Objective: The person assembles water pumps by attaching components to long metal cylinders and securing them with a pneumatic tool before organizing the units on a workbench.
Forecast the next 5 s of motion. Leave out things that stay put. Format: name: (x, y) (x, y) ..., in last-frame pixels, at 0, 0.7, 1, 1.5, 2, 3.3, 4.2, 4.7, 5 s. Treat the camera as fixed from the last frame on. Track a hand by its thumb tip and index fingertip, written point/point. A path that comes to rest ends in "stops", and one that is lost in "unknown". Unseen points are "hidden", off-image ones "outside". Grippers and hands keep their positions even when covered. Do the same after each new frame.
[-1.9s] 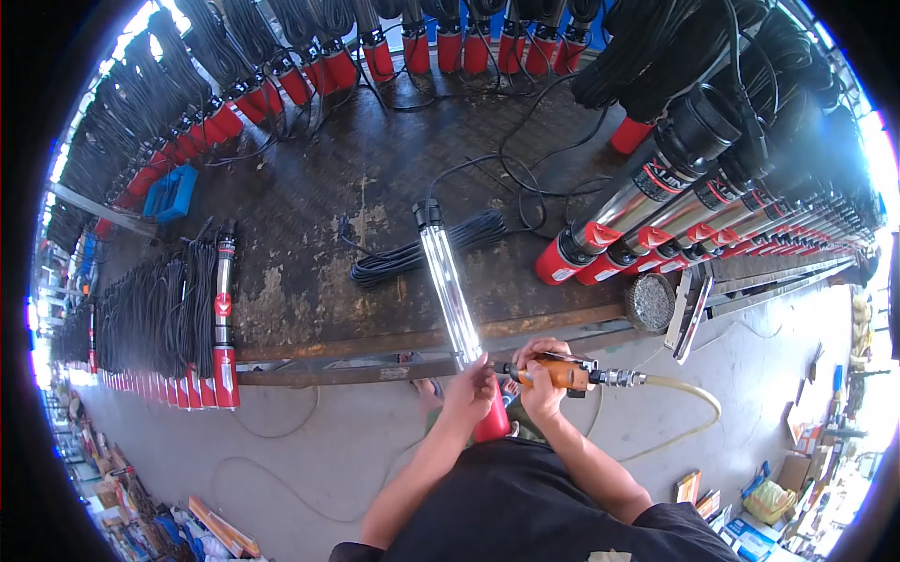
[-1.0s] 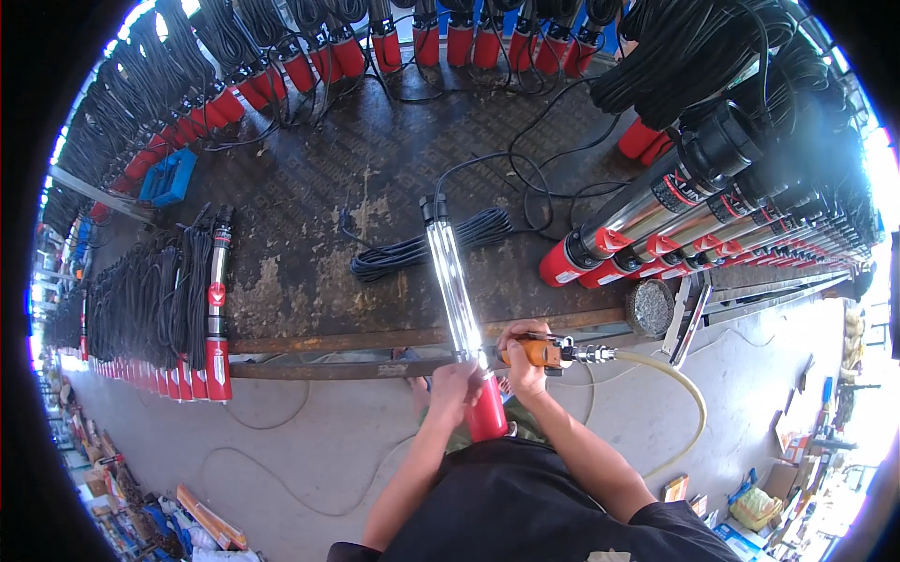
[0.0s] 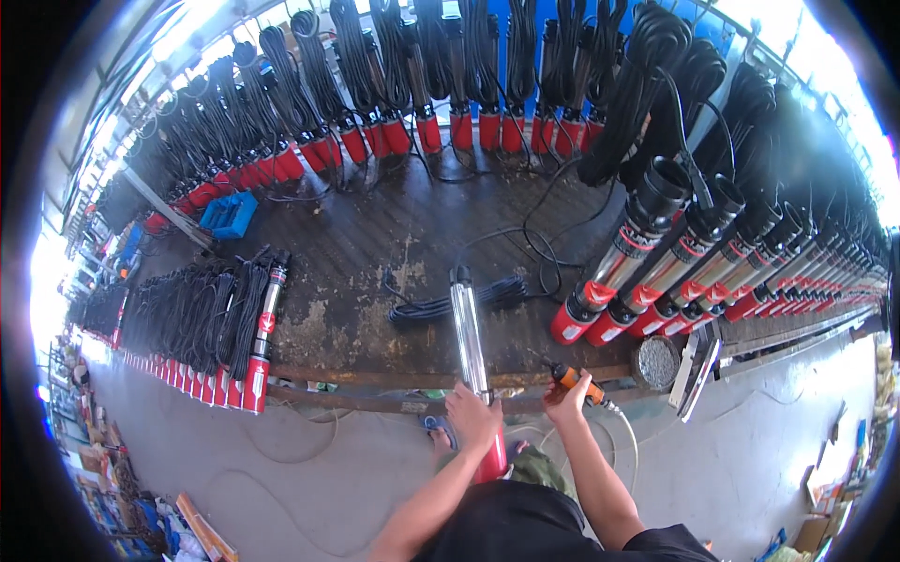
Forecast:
steel water pump with red base: (474, 368) (383, 339) (318, 334) (291, 331) (283, 332) stops
coiled black power cable: (453, 301) (454, 303) (364, 288) (259, 198) (243, 299) (264, 306) stops
orange pneumatic screwdriver: (577, 382) hidden hidden hidden hidden (591, 369) (596, 371) stops
steel water pump with red base: (613, 270) (613, 270) (613, 270) hidden hidden (609, 262) (465, 356) (443, 399) (436, 391)
coiled black power cable: (629, 98) (629, 98) (629, 98) (629, 98) (629, 98) (629, 98) (598, 98) (538, 119) (499, 300)
left hand: (497, 402)/(461, 387) (399, 383)/(371, 367) (327, 364)/(305, 347) (307, 348)/(296, 332) (245, 325)/(256, 316) (674, 183)/(684, 167) (519, 358)/(479, 313) (411, 494)/(403, 463) (382, 475)/(363, 425)
right hand: (585, 368)/(558, 375) (496, 310)/(477, 283) (415, 283)/(404, 271) (285, 219)/(298, 210) (260, 290)/(266, 300) (582, 375)/(586, 367) (561, 188)/(617, 170) (578, 157)/(581, 96) (529, 415)/(518, 422)

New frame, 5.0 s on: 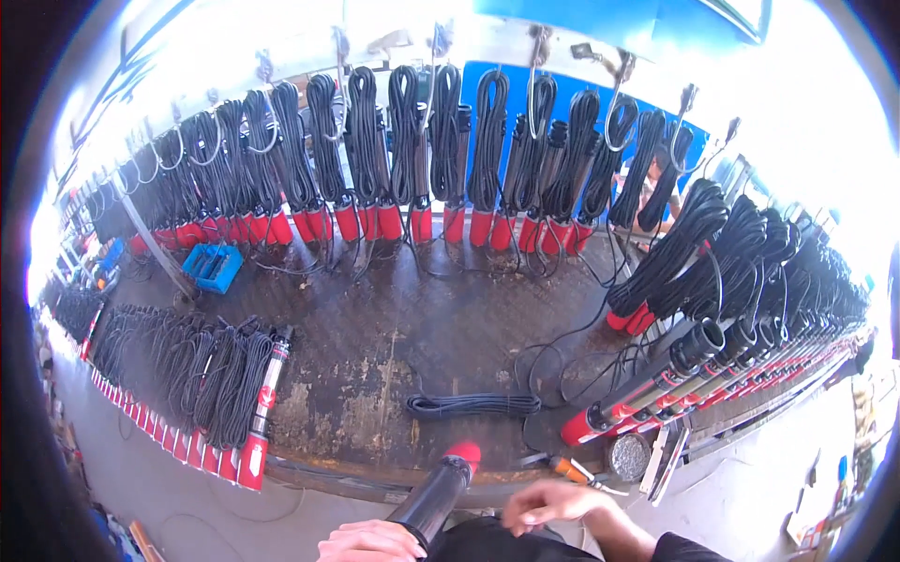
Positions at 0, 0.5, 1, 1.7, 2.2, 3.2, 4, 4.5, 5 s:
steel water pump with red base: (433, 503) (480, 487) (378, 485) (475, 531) (548, 545) (485, 550) stops
thin metal strainer strip: hidden hidden hidden (708, 448) (681, 442) (636, 445) (614, 439) (590, 443) (555, 448)
left hand: outside/(402, 559) outside/(422, 561) (262, 542)/(253, 506) outside outside (494, 480)/(490, 493) (468, 476)/(480, 443) (458, 513)/(478, 495) (470, 531)/(482, 500)
right hand: (520, 523)/(507, 526) (439, 347)/(435, 348) (454, 461)/(454, 448) (476, 464)/(451, 475) (647, 451)/(649, 457) (532, 466)/(535, 463) (483, 460)/(475, 465) (521, 508)/(508, 495) (523, 524)/(509, 501)

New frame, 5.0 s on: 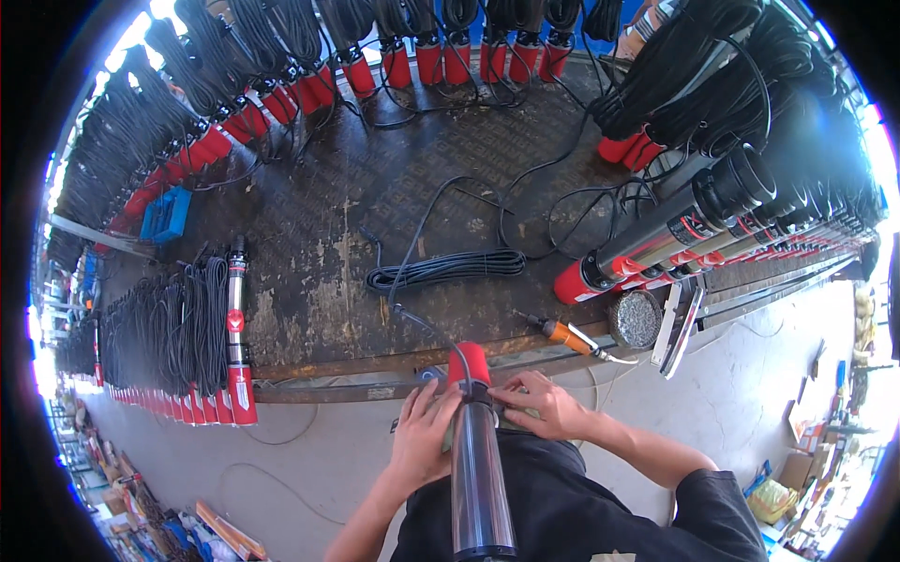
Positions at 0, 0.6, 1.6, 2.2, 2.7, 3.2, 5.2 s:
steel water pump with red base: (478, 461) (487, 425) (459, 296) (460, 302) (456, 298) (455, 299) (459, 305)
thin metal strainer strip: (474, 395) (320, 512) (457, 367) (464, 350) (463, 350) (516, 347) (463, 366)
left hand: (452, 432)/(460, 394) (474, 426)/(451, 387) (469, 321)/(446, 330) (467, 334)/(448, 324) (478, 343)/(457, 323) (471, 332)/(456, 317) (477, 339)/(460, 323)
right hand: (514, 418)/(494, 391) (500, 398)/(475, 379) (455, 329)/(466, 322) (462, 323)/(490, 296) (465, 328)/(471, 320) (494, 320)/(498, 310) (581, 320)/(581, 316)

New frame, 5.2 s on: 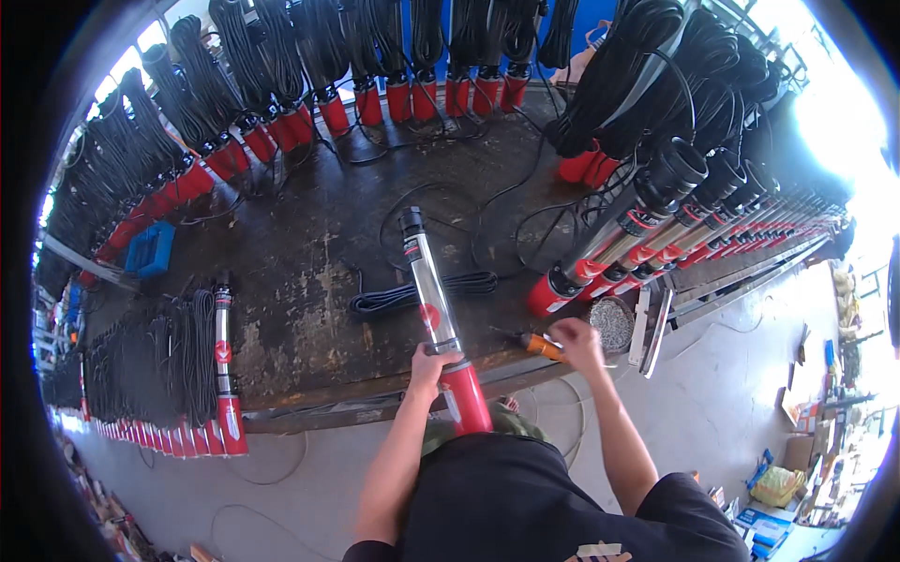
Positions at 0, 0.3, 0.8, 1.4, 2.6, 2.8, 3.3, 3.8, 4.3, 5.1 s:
orange pneumatic screwdriver: (544, 346) (544, 346) (552, 350) (530, 330) (514, 323) (514, 324) (511, 322) (508, 321) (507, 323) (494, 330)
right hand: (556, 330)/(556, 326) (461, 345)/(464, 341) (528, 331)/(514, 343) (507, 305)/(489, 311) (491, 319)/(500, 308) (490, 319)/(500, 309) (488, 317)/(499, 308) (487, 318)/(496, 308) (485, 318)/(494, 308) (478, 325)/(484, 316)

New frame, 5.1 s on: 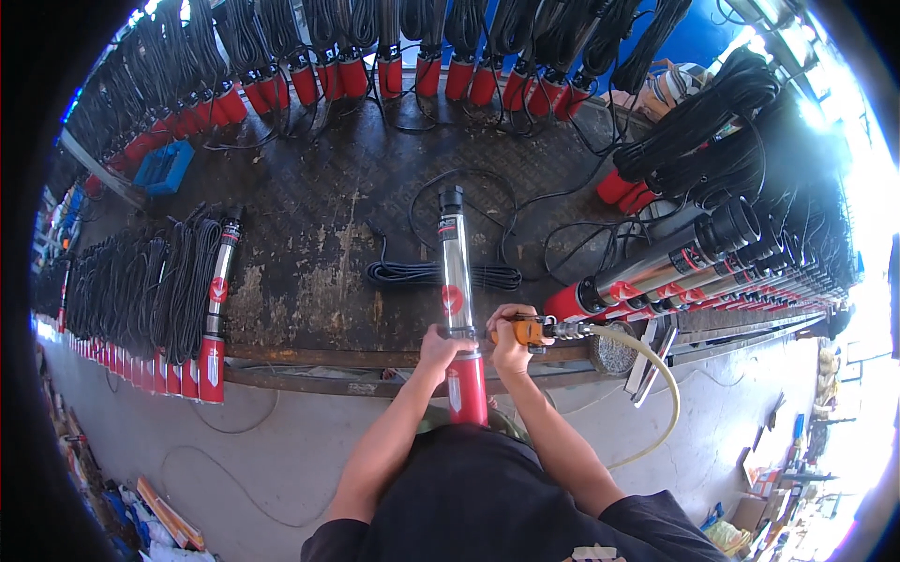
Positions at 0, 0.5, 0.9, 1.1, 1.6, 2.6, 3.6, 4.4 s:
orange pneumatic screwdriver: (526, 332) (523, 334) (588, 420) (589, 455) (603, 460) (596, 399) (526, 350) (532, 336)
left hand: (473, 345)/(454, 330) (469, 344)/(452, 331) (537, 345)/(537, 325) (600, 357)/(606, 354) (603, 331)/(599, 332) (488, 357)/(502, 359) (424, 333)/(427, 339) (466, 326)/(458, 332)
right hand: (499, 322)/(508, 315) (492, 323)/(498, 316) (575, 396)/(583, 392) (586, 430)/(592, 428) (602, 436)/(608, 434) (575, 383)/(586, 373) (496, 341)/(503, 332) (504, 330)/(509, 320)

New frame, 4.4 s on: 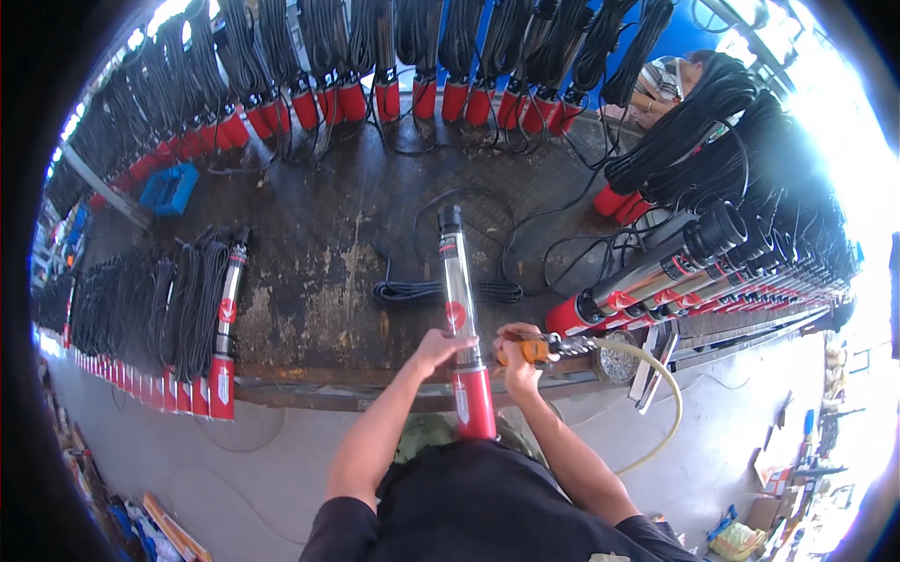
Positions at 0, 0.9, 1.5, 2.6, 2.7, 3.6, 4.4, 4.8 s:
orange pneumatic screwdriver: (536, 350) (524, 333) (505, 283) (497, 244) (494, 245) (490, 255) (469, 269) (503, 231)
steel water pump with red base: (461, 320) (456, 343) (456, 343) (461, 343) (459, 342) (440, 341) (452, 339) (453, 340)
thin metal strainer strip: (467, 353) (463, 385) (463, 385) (465, 388) (463, 388) (443, 381) hidden hidden
left hand: (472, 343)/(465, 349) (441, 318)/(449, 327) (447, 282)/(456, 289) (418, 294)/(426, 292) (419, 289)/(427, 289) (449, 267)/(451, 270) (499, 356)/(456, 335) (496, 352)/(459, 333)
right hand: (508, 345)/(513, 335) (488, 322)/(492, 300) (480, 275)/(485, 259) (469, 243)/(470, 234) (467, 242)/(467, 233) (460, 254)/(460, 241) (441, 269)/(441, 257) (480, 232)/(479, 223)

